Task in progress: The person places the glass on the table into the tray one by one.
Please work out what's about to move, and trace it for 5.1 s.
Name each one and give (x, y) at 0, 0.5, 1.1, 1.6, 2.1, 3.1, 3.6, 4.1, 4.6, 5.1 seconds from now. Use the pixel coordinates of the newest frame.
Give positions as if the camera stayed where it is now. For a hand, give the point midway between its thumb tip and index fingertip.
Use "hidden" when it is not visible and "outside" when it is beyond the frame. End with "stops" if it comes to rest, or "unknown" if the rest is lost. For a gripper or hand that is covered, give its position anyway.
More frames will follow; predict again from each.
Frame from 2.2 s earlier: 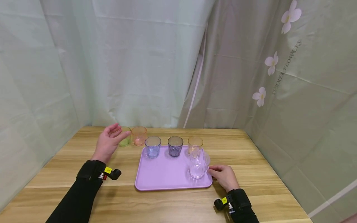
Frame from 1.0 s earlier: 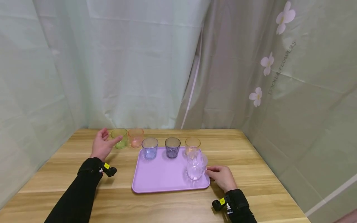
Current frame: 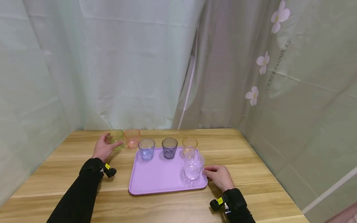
green glass: (116, 140) (115, 140) (108, 136) (109, 132) (113, 128) (128, 126) (134, 128) (140, 130) (144, 132) (147, 135)
left hand: (109, 137) (106, 137) (100, 133) (100, 129) (105, 125) (121, 124) (128, 126) (133, 128) (137, 130) (141, 134)

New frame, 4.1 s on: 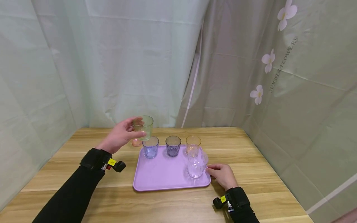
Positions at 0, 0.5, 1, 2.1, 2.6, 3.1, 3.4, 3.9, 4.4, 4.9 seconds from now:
green glass: (144, 128) (148, 130) (152, 133) (158, 141) (162, 146) (166, 152) (168, 155) (170, 161) (172, 165) (174, 166)
left hand: (137, 126) (142, 128) (145, 132) (152, 139) (155, 145) (159, 151) (162, 154) (164, 160) (166, 164) (167, 165)

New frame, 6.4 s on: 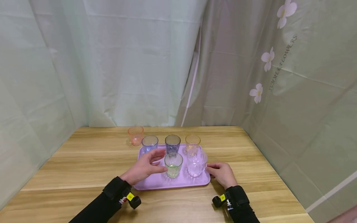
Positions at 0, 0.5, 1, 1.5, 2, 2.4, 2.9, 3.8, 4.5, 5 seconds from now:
left hand: (160, 160) (156, 159) (151, 158) (145, 156) (140, 153) (137, 150) (131, 145) (122, 142) (119, 141) (121, 138)

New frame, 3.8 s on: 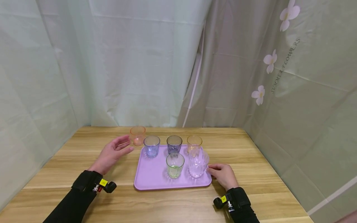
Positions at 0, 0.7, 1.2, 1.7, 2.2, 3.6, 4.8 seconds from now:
left hand: (124, 142) (121, 141) (123, 137) (121, 135) (124, 134) (132, 133) (126, 131)

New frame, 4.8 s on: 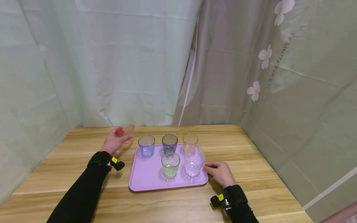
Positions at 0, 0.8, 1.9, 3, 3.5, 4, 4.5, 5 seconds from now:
pink glass: (126, 134) (122, 134) (126, 138) (123, 145) (125, 148) (127, 151) (128, 153) (130, 154)
left hand: (120, 131) (116, 131) (120, 134) (117, 143) (119, 146) (121, 148) (123, 150) (125, 152)

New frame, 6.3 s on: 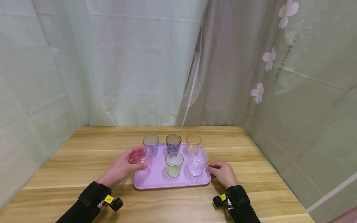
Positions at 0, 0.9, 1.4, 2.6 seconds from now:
pink glass: (144, 159) (150, 165) stops
left hand: (140, 157) (145, 163) (145, 164) (143, 159)

